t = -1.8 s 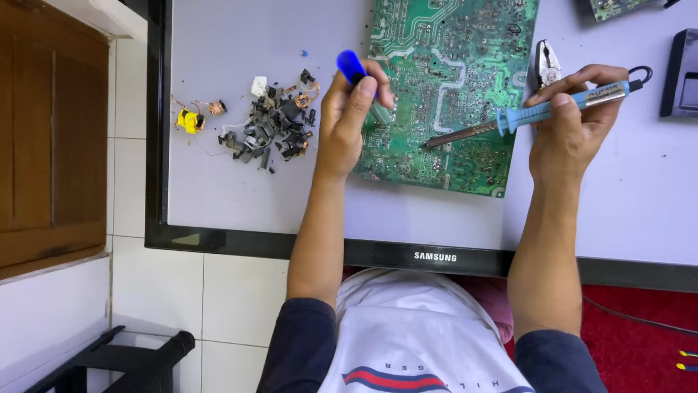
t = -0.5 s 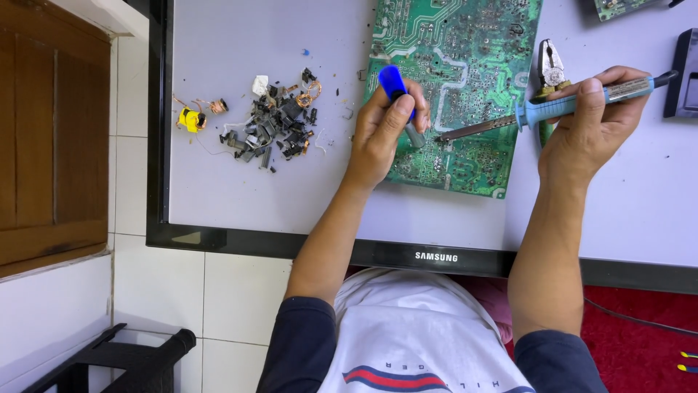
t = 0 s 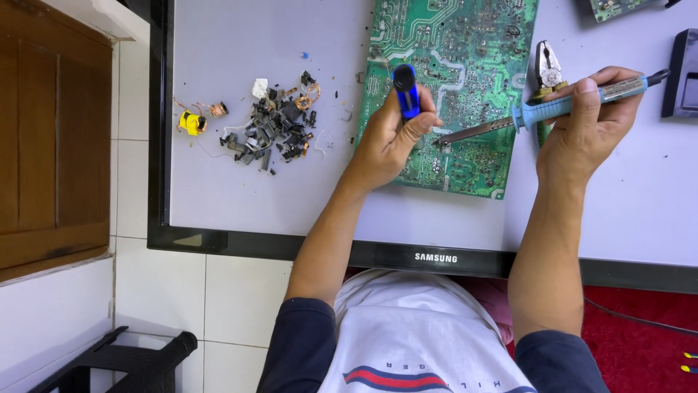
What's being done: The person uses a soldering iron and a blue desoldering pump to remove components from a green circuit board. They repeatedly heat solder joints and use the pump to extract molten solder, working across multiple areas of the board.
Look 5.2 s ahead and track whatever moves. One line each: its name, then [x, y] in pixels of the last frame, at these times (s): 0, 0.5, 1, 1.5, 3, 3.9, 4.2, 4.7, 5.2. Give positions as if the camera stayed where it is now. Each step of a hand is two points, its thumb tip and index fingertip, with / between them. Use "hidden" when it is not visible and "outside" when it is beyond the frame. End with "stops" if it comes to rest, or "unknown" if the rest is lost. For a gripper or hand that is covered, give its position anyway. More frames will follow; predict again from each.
light blue soldering iron: [541, 112] [530, 109] [524, 111] [521, 109] [519, 105] [544, 104] [536, 106] [527, 106] [527, 107]
blue desoldering pump: [408, 99] [370, 103] [373, 111] [378, 95] [387, 103] [409, 105] [404, 99] [373, 116] [397, 100]
left hand: [432, 116]/[433, 113] [361, 114]/[392, 125] [371, 105]/[390, 132] [386, 94]/[408, 97] [393, 103]/[415, 109] [434, 128]/[438, 108] [433, 118]/[429, 111] [363, 120]/[391, 141] [406, 107]/[426, 108]
right hand: [588, 78]/[596, 82] [576, 77]/[584, 81] [571, 79]/[575, 83] [566, 77]/[572, 80] [559, 81]/[570, 75] [593, 72]/[600, 75] [582, 75]/[590, 78] [569, 75]/[578, 77] [567, 79]/[582, 76]

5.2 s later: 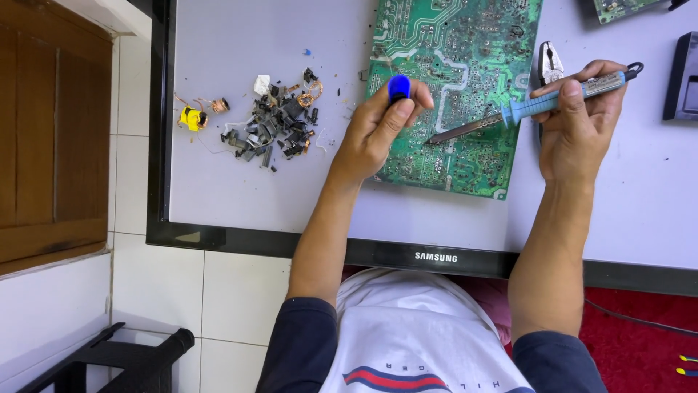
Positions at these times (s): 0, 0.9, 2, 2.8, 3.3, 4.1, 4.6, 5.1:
blue desoldering pump: [400, 98] [384, 95] [405, 104] [391, 91] [376, 105] [410, 104] [367, 86] [372, 93]
left hand: [410, 105]/[429, 107] [393, 97]/[414, 98] [413, 106]/[435, 111] [422, 107]/[424, 101] [370, 112]/[398, 128] [419, 113]/[434, 115] [373, 84]/[394, 83] [377, 90]/[399, 92]
right hand: [570, 80]/[585, 77] [561, 81]/[583, 80] [586, 77]/[601, 78] [592, 76]/[599, 79] [579, 77]/[593, 78] stops

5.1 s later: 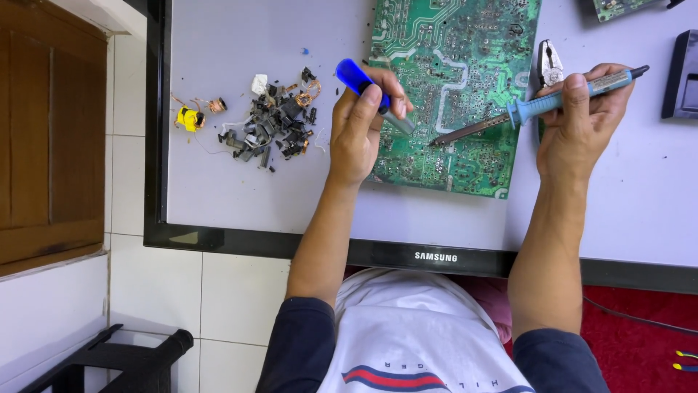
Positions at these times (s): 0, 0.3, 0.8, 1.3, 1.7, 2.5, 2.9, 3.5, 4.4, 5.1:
light blue soldering iron: [536, 108] [535, 110] [537, 112] [558, 116] [563, 116] [524, 111] [524, 115] [515, 131] [518, 114] [517, 104]
blue desoldering pump: [372, 94] [387, 100] [398, 104] [407, 106] [426, 110] [371, 106] [370, 84] [375, 81] [370, 91] [363, 90]
left hand: [377, 91]/[399, 93] [392, 98]/[414, 101] [405, 101]/[427, 108] [416, 106]/[437, 113] [453, 128]/[455, 111] [365, 104]/[393, 132] [376, 85]/[394, 100] [384, 82]/[401, 91] [374, 85]/[393, 99] [367, 82]/[386, 96]
right hand: [578, 74]/[591, 81] [580, 74]/[595, 84] [581, 77]/[604, 82] [613, 83]/[628, 91] [620, 82]/[629, 93] [572, 78]/[579, 86] [563, 85]/[581, 87] [525, 120]/[561, 110] [541, 89]/[573, 87] [556, 71]/[565, 80]

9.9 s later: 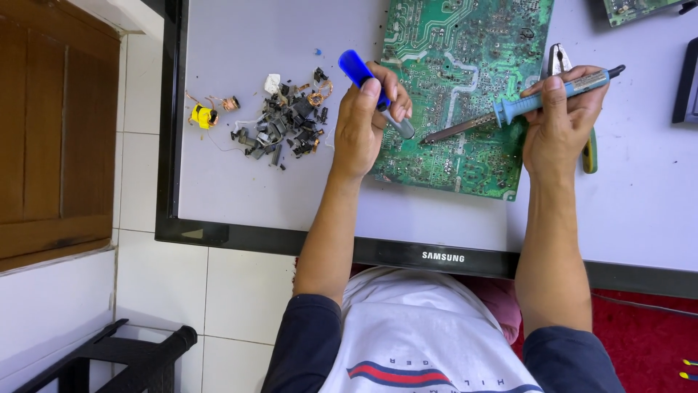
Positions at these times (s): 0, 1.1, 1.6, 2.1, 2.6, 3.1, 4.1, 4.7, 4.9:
light blue soldering iron: [521, 106] [541, 113] [548, 113] [536, 109] [529, 109] [529, 110] [529, 112] [528, 108] [536, 113]
blue desoldering pump: [373, 92] [399, 99] [413, 98] [384, 82] [389, 108] [387, 93] [390, 96] stops
left hand: [375, 82]/[394, 98] [407, 95]/[422, 110] [445, 120]/[437, 111] [413, 99]/[412, 100] [391, 106]/[405, 133] [398, 96]/[415, 105] [397, 91]/[411, 103] [402, 93]/[416, 105] [403, 94]/[418, 107]
right hand: [556, 76]/[569, 79] [580, 80]/[597, 85] [590, 83]/[603, 86] [581, 81]/[590, 87] [571, 79]/[581, 85] [567, 82]/[585, 84] [554, 89]/[583, 84] [561, 81]/[583, 80] [563, 90]/[591, 85]

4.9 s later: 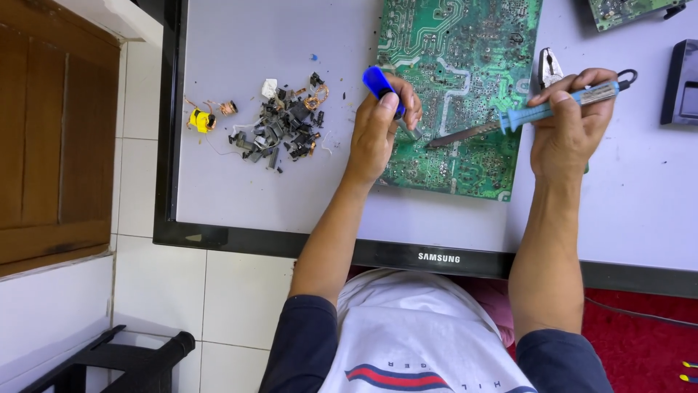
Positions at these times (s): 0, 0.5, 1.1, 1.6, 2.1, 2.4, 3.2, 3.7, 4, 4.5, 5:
light blue soldering iron: [528, 115] [537, 113] [535, 109] [531, 110] [522, 111] [523, 113] [521, 109] [533, 114] [533, 113] [531, 112] [530, 98]
blue desoldering pump: [388, 98] [399, 103] [383, 90] [384, 113] [382, 90] [367, 86] [387, 99] [394, 102] [408, 104] [392, 89] [374, 103]
left hand: [397, 96]/[411, 109] [409, 103]/[422, 112] [414, 102]/[413, 102] [387, 112]/[402, 132] [396, 93]/[412, 100] [372, 81]/[394, 89] [396, 97]/[414, 109] [404, 101]/[419, 113] [418, 110]/[433, 116] [425, 107]/[424, 104] [370, 115]/[401, 121]
right hand: [553, 93]/[579, 87] [569, 86]/[590, 86] [575, 78]/[590, 80] [573, 79]/[583, 84] [554, 85]/[575, 85] [549, 88]/[579, 84] [553, 78]/[574, 86] [572, 77]/[588, 83] [570, 76]/[586, 83] [574, 78]/[582, 82] [579, 77]/[581, 82]

